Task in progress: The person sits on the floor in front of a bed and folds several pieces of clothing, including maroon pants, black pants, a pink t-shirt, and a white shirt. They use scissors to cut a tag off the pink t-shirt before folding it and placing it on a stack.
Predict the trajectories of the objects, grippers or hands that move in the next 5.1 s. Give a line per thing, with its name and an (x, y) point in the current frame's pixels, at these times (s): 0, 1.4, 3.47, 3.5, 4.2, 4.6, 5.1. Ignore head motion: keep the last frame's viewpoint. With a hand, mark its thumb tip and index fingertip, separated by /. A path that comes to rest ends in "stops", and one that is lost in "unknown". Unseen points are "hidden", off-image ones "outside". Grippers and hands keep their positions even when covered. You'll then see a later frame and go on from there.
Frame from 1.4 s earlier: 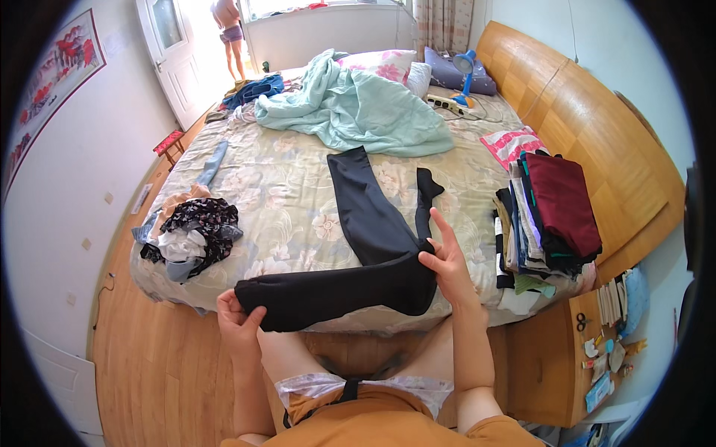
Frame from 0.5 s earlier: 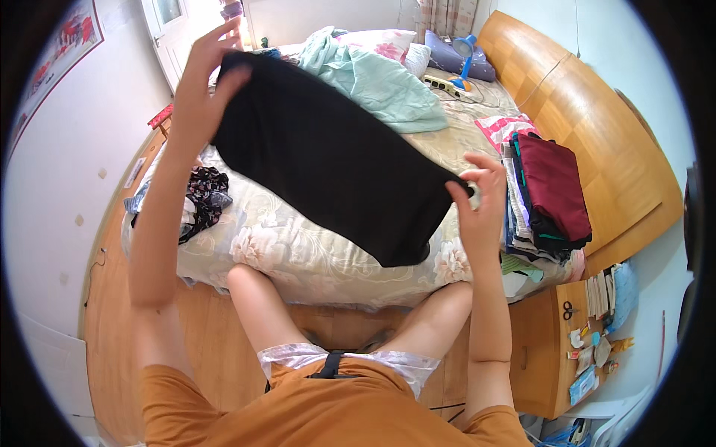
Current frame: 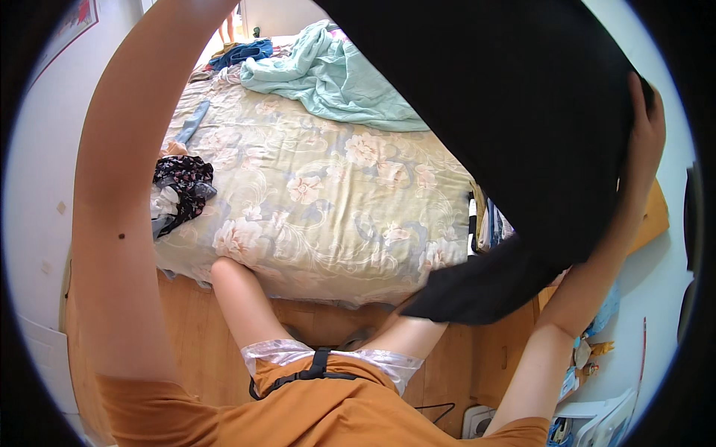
black pants: (520, 129) (285, 203) (286, 213) (286, 213) (291, 216) (303, 220) (274, 211)
left hand: outside (303, 231)/(300, 213) (380, 240)/(390, 236) (363, 229)/(372, 224) (271, 181)/(269, 179) (302, 199)/(303, 185) (306, 222)/(303, 205)
right hand: (625, 81)/(622, 74) (407, 213)/(417, 216) (424, 220)/(433, 226) (424, 220)/(432, 227) (433, 219)/(431, 229) (436, 218)/(435, 229) (429, 220)/(440, 226)

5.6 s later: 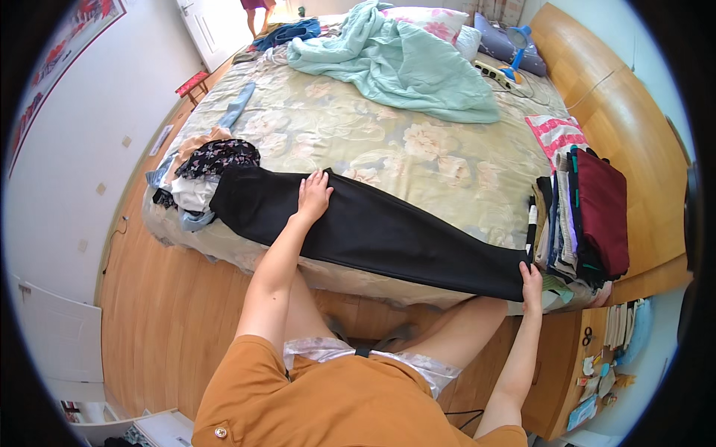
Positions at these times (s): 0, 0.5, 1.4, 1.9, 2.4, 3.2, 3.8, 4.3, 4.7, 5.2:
black pants: (358, 226) (363, 228) (361, 226) (327, 211) (331, 214) (419, 238) (409, 232) (389, 229) (375, 213) (371, 230)
left hand: (330, 188)/(324, 173) (331, 176)/(325, 166) (440, 254)/(450, 241) (352, 228)/(342, 210) (355, 223)/(349, 205) (461, 254)/(459, 235) (463, 256)/(461, 234) (438, 241)/(445, 230) (390, 254)/(404, 252) (353, 215)/(359, 201)
right hand: (523, 262)/(518, 261) (522, 265)/(517, 265) (496, 210)/(494, 203) (438, 230)/(437, 224) (428, 236)/(428, 237) (532, 233)/(531, 228) (520, 229)/(519, 223) (450, 184)/(453, 175) (338, 215)/(340, 199) (407, 229)/(416, 210)

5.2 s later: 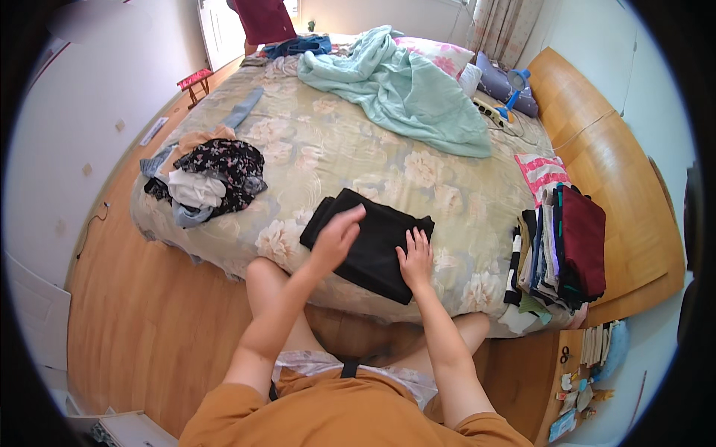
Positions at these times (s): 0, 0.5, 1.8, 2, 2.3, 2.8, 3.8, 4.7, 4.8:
black pants: (373, 246) (371, 244) (421, 255) (421, 255) (421, 255) (421, 255) (421, 255) (418, 259) (417, 262)
pink t-shirt: (264, 20) (264, 20) (214, 92) (220, 106) (198, 107) (169, 108) (276, 106) (369, 189) (369, 189)
left hand: (358, 230)/(364, 216) (322, 219)/(311, 205) (225, 58)/(208, 63) (203, 83)/(189, 85) (183, 102)/(169, 103) (142, 65)/(136, 61) (298, 76)/(304, 70) (387, 270)/(384, 264) (388, 278)/(385, 268)
right hand: (400, 249)/(410, 232) (423, 253)/(425, 251) (369, 243)/(373, 236) (369, 243)/(373, 235) (368, 241)/(373, 234) (367, 241)/(372, 234) (369, 244)/(374, 235) (442, 223)/(446, 226) (444, 229)/(452, 229)

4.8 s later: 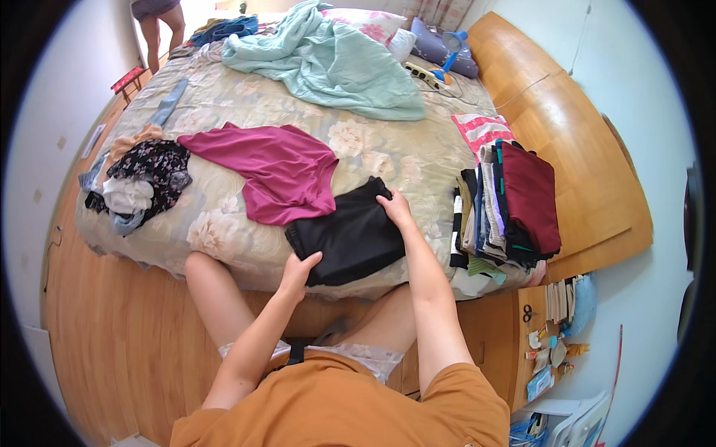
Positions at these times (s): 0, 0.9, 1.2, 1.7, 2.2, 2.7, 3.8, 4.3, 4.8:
black pants: (350, 235) (539, 197) (541, 189) (535, 193) stops
pink t-shirt: (280, 170) (280, 170) (280, 170) (280, 170) (274, 173) (258, 193) (303, 240) (335, 217) (336, 219)
left hand: (320, 256)/(316, 245) (504, 109)/(504, 118) (487, 137)/(486, 136) (306, 236)/(311, 221) (283, 239)/(280, 233) (308, 263)/(301, 246) (133, 118)/(146, 111) (258, 194)/(262, 196) (277, 211)/(280, 216)
right hand: (377, 197)/(386, 196) (574, 238)/(568, 226) (557, 219)/(558, 222) (541, 244)/(555, 241) (313, 216)/(325, 208) (312, 262)/(309, 253) (493, 246)/(483, 236) (424, 216)/(415, 224) (394, 208)/(411, 210)

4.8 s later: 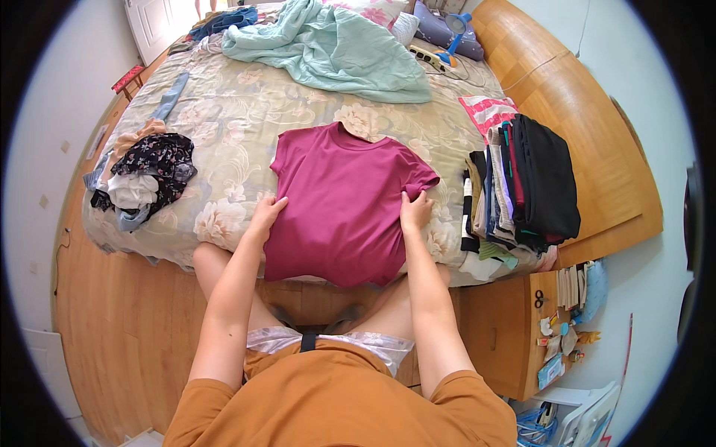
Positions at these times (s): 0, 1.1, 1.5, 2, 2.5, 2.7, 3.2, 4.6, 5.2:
pink t-shirt: (345, 203) (341, 214) (340, 218) (350, 205) (340, 138) (331, 191) (327, 193) (328, 200) (325, 201)
left hand: (285, 197)/(288, 202) (246, 213)/(251, 211) (230, 224)/(227, 209) (216, 126)/(224, 118) (239, 164)/(244, 159) (241, 211)/(241, 207) (234, 221)/(230, 212) (248, 166)/(244, 164) (247, 175)/(245, 171)
right hand: (403, 192)/(421, 193) (426, 251)/(423, 249) (458, 239)/(456, 241) (504, 155)/(496, 162) (445, 181)/(443, 186) (422, 223)/(425, 231) (417, 223)/(422, 235) (411, 171)/(414, 173) (406, 185)/(406, 184)

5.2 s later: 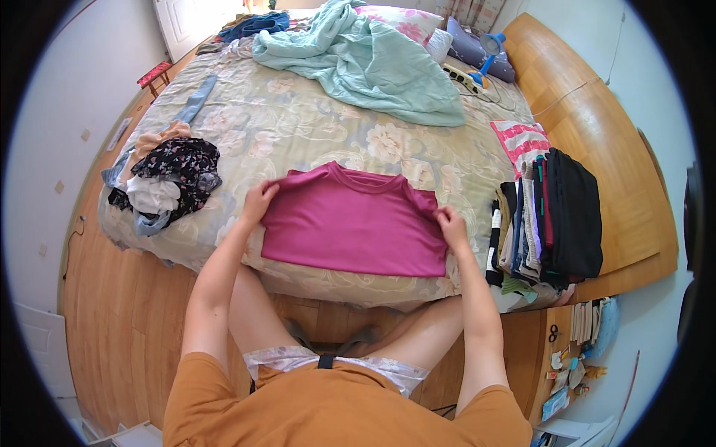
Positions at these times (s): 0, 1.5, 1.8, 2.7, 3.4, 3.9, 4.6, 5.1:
pink t-shirt: (354, 222) (357, 222) (357, 221) (356, 226) (356, 228) (355, 227) (401, 233) (406, 232)
left hand: (275, 189)/(273, 185) (265, 241)/(269, 240) (269, 236)/(268, 244) (259, 245)/(261, 254) (265, 250)/(256, 250) (264, 240)/(263, 230) (429, 282)/(435, 262) (369, 247)/(373, 229)
right hand: (436, 213)/(436, 212) (444, 260)/(441, 264) (439, 259)/(438, 264) (449, 265)/(445, 271) (442, 269)/(448, 264) (412, 262)/(432, 248) (436, 272)/(443, 255) (405, 258)/(417, 240)

